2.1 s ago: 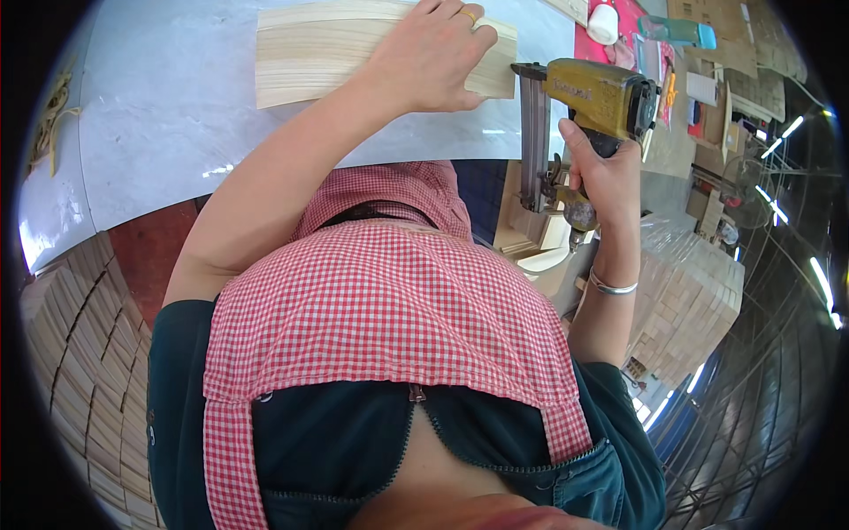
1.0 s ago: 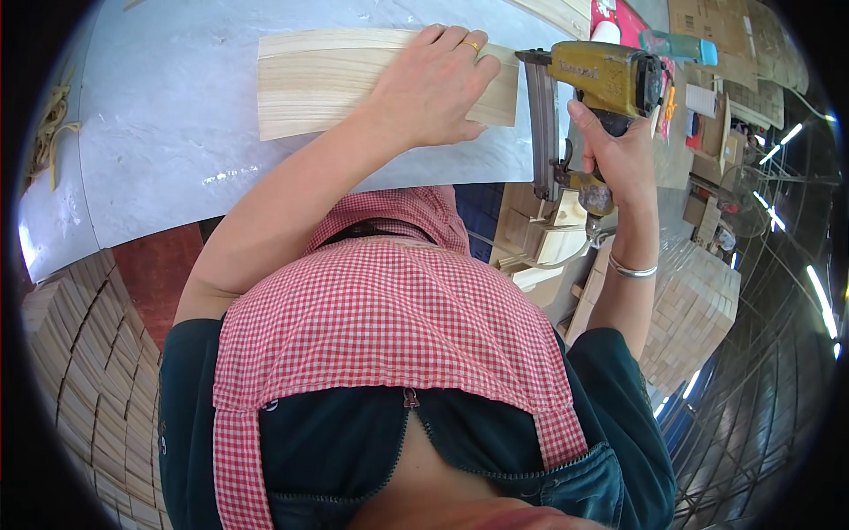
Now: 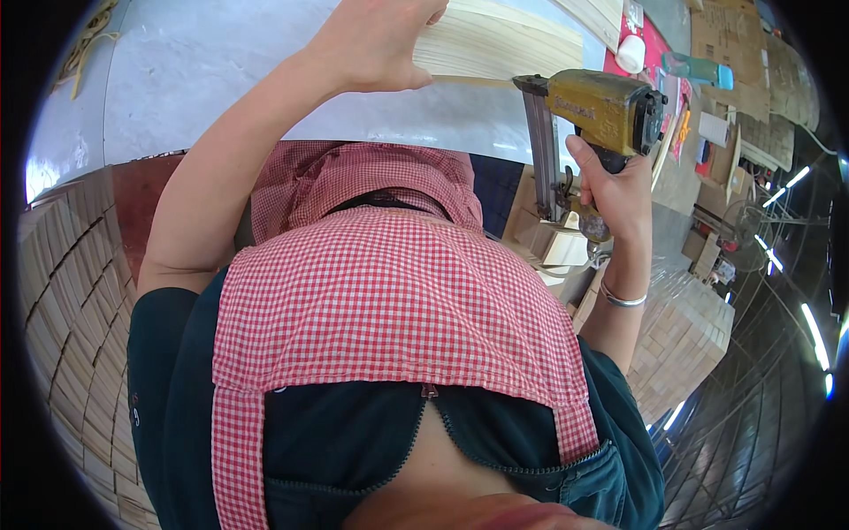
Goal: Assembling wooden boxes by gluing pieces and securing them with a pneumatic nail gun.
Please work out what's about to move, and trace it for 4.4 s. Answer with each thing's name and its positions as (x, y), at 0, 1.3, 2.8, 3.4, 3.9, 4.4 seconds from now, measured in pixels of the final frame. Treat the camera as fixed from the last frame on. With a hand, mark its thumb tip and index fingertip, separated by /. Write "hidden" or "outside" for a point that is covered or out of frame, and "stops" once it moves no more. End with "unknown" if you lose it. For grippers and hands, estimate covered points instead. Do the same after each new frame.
light wooden box with bottom panel: (491, 46) (462, 33) (445, 48) (442, 50) (458, 39) (483, 48)
yellow pneumatic nail gun: (597, 126) (506, 114) (516, 3) outside outside (606, 32)
left hand: (429, 71)/(427, 27) (390, 82)/(404, 26) (409, 6)/outside (408, 9)/outside (410, 9)/outside (468, 78)/(493, 13)
right hand: (570, 143)/(579, 152) (476, 149)/(497, 142) (509, 46)/(533, 51) (498, 32)/(521, 34) (530, 21)/(554, 29) (591, 57)/(603, 76)

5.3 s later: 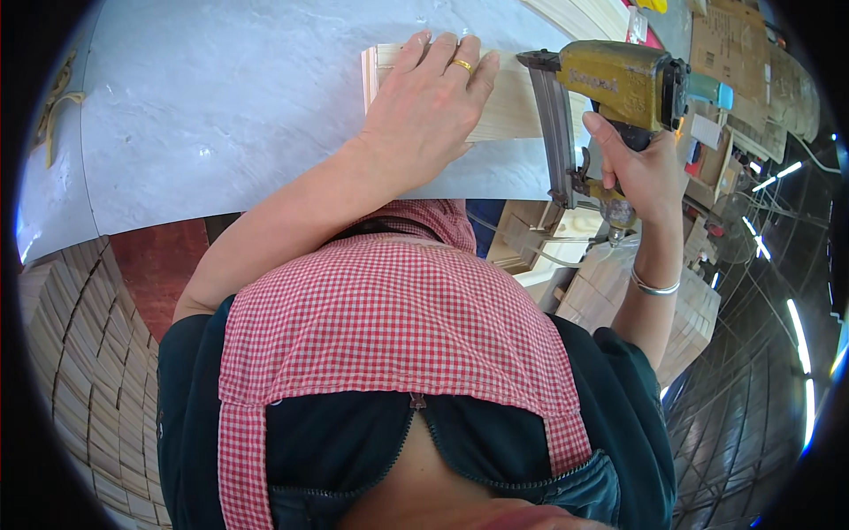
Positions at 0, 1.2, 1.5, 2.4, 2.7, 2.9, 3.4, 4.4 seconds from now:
light wooden box with bottom panel: (478, 95) (160, 123) (144, 118) hidden hidden hidden hidden hidden
yellow pneumatic nail gun: (616, 98) (611, 161) stops
left hand: (464, 125)/(492, 57) (208, 195)/(178, 177) (214, 187)/(205, 183) unknown
right hand: (589, 119)/(599, 135) (568, 107)/(581, 91) (329, 183)/(311, 141) (189, 156)/(168, 150) (83, 220)/(68, 221) unknown

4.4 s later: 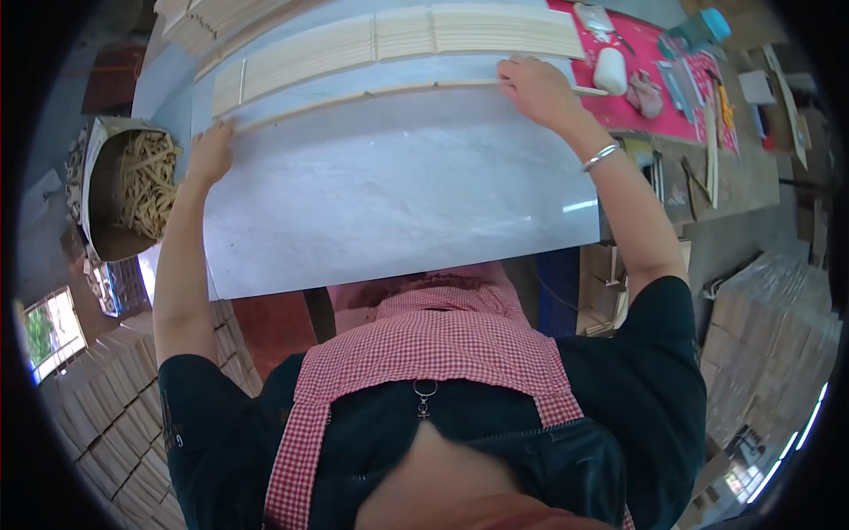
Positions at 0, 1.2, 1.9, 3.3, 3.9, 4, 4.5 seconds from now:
grooved wooden strip folding into a box frame: (405, 89) (351, 156) (391, 195) (362, 214) (360, 219) (369, 215) (389, 205)
tan rubber band: hidden hidden hidden (163, 252) (191, 194) (203, 181) (299, 185)
left hand: (219, 151)/(231, 120) (273, 216)/(267, 198) (320, 195)/(325, 187) (358, 249)/(326, 201) (354, 248)/(317, 205) (355, 251)/(322, 202) (354, 256)/(316, 197)
right hand: (510, 91)/(509, 79) (485, 213)/(464, 197) (371, 235)/(378, 221) (234, 233)/(223, 230) (217, 149)/(227, 142) (240, 128)/(251, 123) (342, 121)/(351, 122)

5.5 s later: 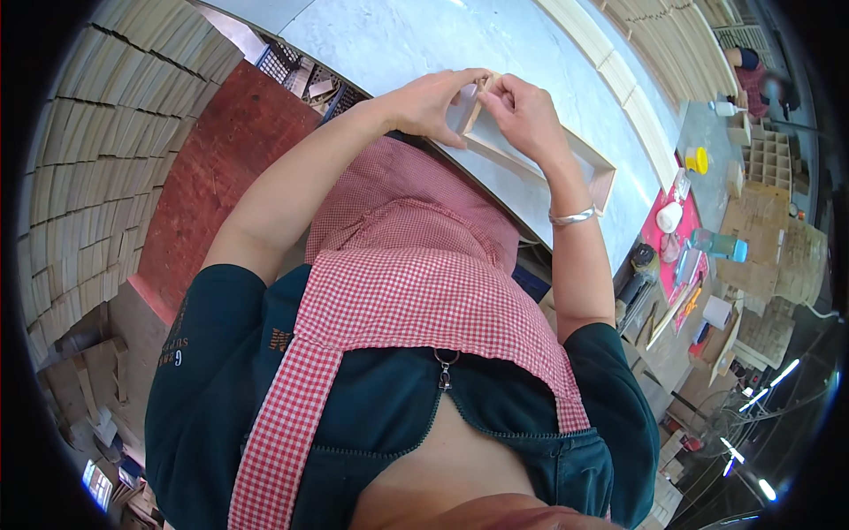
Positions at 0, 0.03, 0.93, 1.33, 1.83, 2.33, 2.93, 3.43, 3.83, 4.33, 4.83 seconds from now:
grooved wooden strip folding into a box frame: (537, 148) (537, 150) (535, 145) (536, 141) (536, 134) (537, 132) (533, 132) (546, 134) (534, 137) (562, 139) (545, 137)
tan rubber band: (488, 81) (490, 81) (539, 173) (531, 168) (525, 160) (526, 155) hidden hidden hidden hidden hidden
left hand: (455, 143)/(487, 70) (453, 141)/(488, 70) (443, 137)/(476, 72) (446, 125)/(481, 73) (457, 94)/(455, 95) (452, 97)/(449, 104) (555, 182)/(590, 131) (568, 170)/(594, 126) (553, 180)/(582, 124) (464, 74)/(465, 79) (453, 88)/(456, 98)
right hand: (488, 97)/(496, 103) (487, 103)/(495, 109) (608, 199)/(619, 170) (592, 199)/(603, 181) (587, 196)/(599, 180) (588, 195)/(599, 179) (592, 192)/(597, 179) (595, 204)/(605, 196) (608, 196)/(615, 192) (499, 112)/(491, 88) (475, 117)/(466, 93)

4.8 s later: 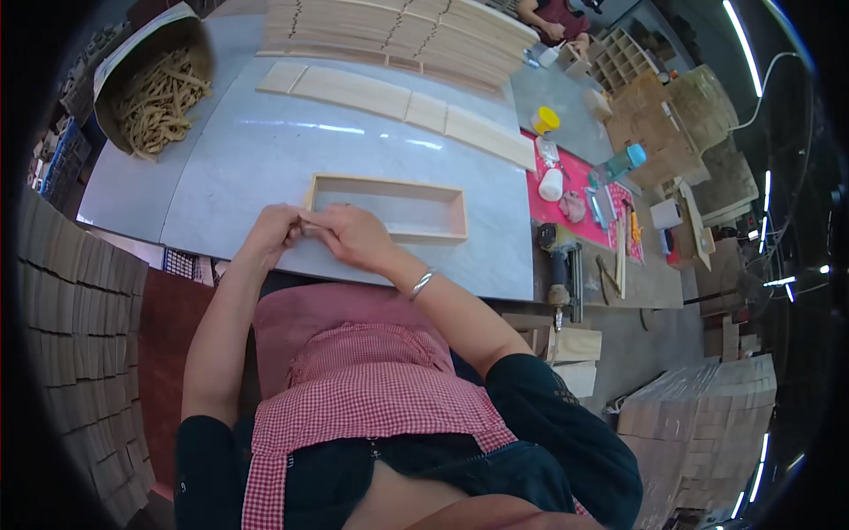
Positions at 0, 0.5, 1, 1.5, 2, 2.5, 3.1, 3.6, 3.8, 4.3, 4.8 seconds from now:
grooved wooden strip folding into a box frame: (386, 208) (380, 216) (387, 204) (389, 200) (386, 204) (365, 207) (344, 218) (337, 232) (341, 235) (346, 225) (361, 208)
tan rubber band: hidden hidden (385, 230) (383, 190) (382, 196) (376, 193) (362, 201) (353, 216) (357, 225) (360, 206) (375, 192)
small clear jar of wood filler: (541, 126) (541, 126) (541, 126) (541, 126) (541, 126) (541, 126) (541, 126) (541, 126) (537, 125) (507, 175) (482, 220)
yellow jar lid: (548, 118) (548, 118) (548, 118) (548, 118) (548, 118) (548, 118) (548, 118) (548, 118) (543, 117) (517, 166) (491, 208)
left hand: (298, 216)/(303, 222) (293, 231)/(296, 216) (308, 233)/(307, 216) (312, 209)/(291, 210) (319, 213)/(292, 211) (303, 224)/(293, 194) (304, 222)/(296, 212) (293, 226)/(288, 218) (295, 229)/(292, 220) (300, 235)/(295, 228) (318, 229)/(315, 221)
right hand: (319, 231)/(303, 216) (318, 245)/(306, 218) (473, 246)/(479, 230) (472, 217)/(477, 206) unknown

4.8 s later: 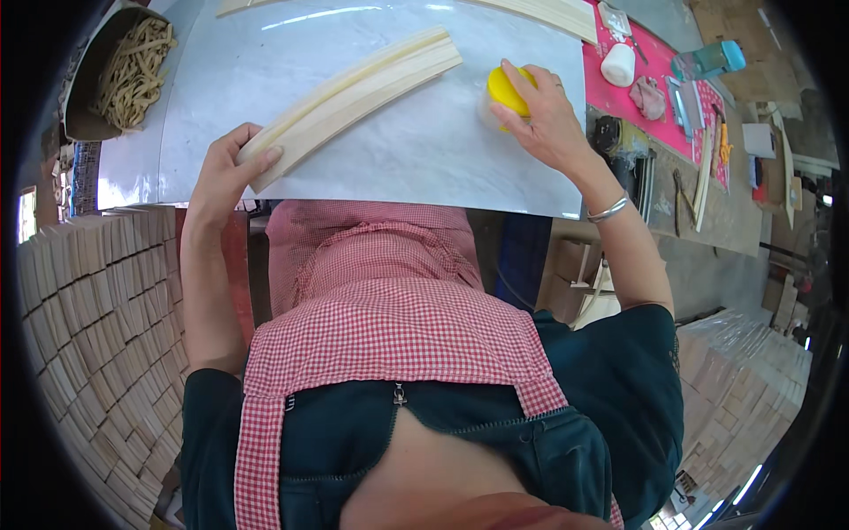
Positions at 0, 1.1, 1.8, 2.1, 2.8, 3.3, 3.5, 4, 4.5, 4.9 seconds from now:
grooved wooden strip folding into a box frame: (348, 103) (352, 74) (334, 95) (334, 95) (334, 95) (334, 95) (334, 95) (347, 79) stops
tan rubber band: (345, 86) (337, 54) hidden hidden hidden hidden hidden (321, 65) (314, 77) (311, 80)
small clear jar of wood filler: (501, 106) (495, 116) (497, 116) (493, 107) (498, 114) (501, 111) (495, 102) (521, 105) stops
yellow jar lid: (511, 90) (502, 104) (501, 104) (505, 100) (549, 104) stops
left hand: (274, 152)/(275, 142) (305, 121)/(267, 66) (500, 135)/(496, 85) (501, 138)/(494, 89) (464, 159)/(461, 99) (493, 140)/(486, 80) (498, 135)/(488, 80) (265, 71)/(261, 62) (273, 119)/(286, 129) (276, 117)/(290, 127)
right hand: (494, 112)/(503, 68) (482, 118)/(500, 76) (483, 118)/(494, 75) (489, 109)/(496, 72) (561, 97)/(565, 87) (518, 136)/(513, 127) (513, 134)/(512, 130) (449, 134)/(446, 122) (287, 135)/(277, 126) (305, 138)/(287, 128)

